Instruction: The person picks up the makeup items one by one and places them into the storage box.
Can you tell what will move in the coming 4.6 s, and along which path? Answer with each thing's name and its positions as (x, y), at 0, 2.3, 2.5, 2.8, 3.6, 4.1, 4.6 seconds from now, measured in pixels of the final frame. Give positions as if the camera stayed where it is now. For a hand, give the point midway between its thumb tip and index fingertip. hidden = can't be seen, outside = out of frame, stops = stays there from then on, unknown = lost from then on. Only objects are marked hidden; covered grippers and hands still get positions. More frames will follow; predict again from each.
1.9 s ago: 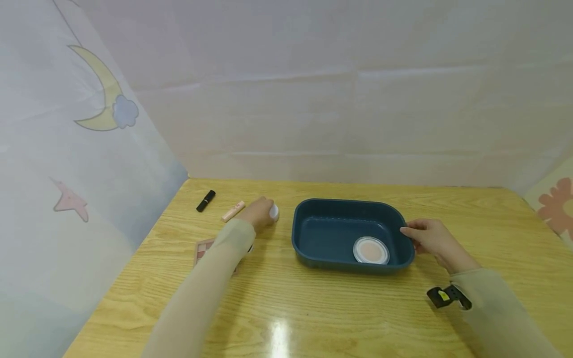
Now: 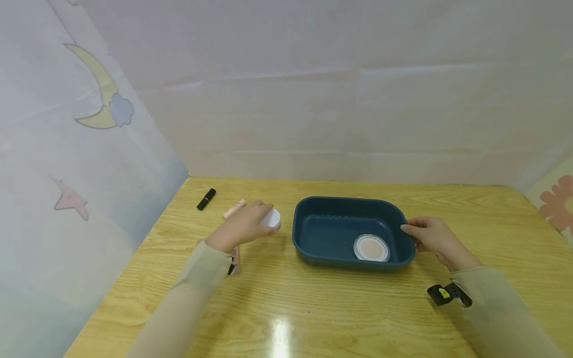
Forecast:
small white round jar: (271, 219) (311, 220) (315, 219) (320, 218) (332, 218) (346, 217) (351, 215)
left hand: (281, 218) (323, 220) (326, 220) (332, 219) (344, 218) (356, 219) (362, 217)

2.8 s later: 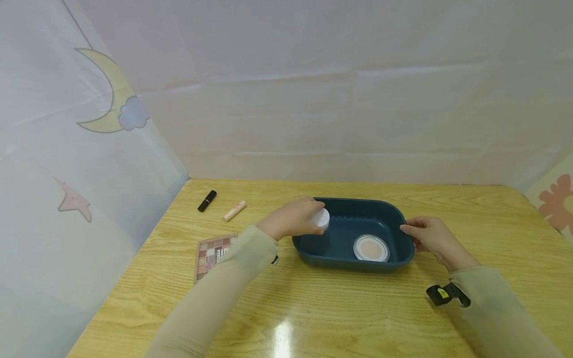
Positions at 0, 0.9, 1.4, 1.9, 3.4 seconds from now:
small white round jar: (320, 219) (332, 218) (345, 218) (350, 216) (363, 221)
left hand: (331, 220) (344, 218) (356, 219) (361, 217) (373, 224)

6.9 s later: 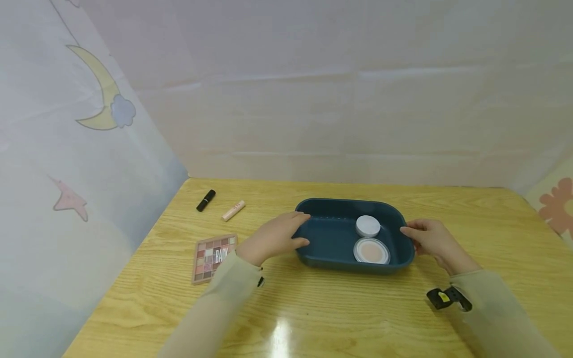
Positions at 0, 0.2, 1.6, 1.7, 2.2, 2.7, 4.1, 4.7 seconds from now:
left hand: (315, 230) (308, 230) (265, 239) (262, 238) (251, 236) (246, 222) (214, 213) (209, 208)

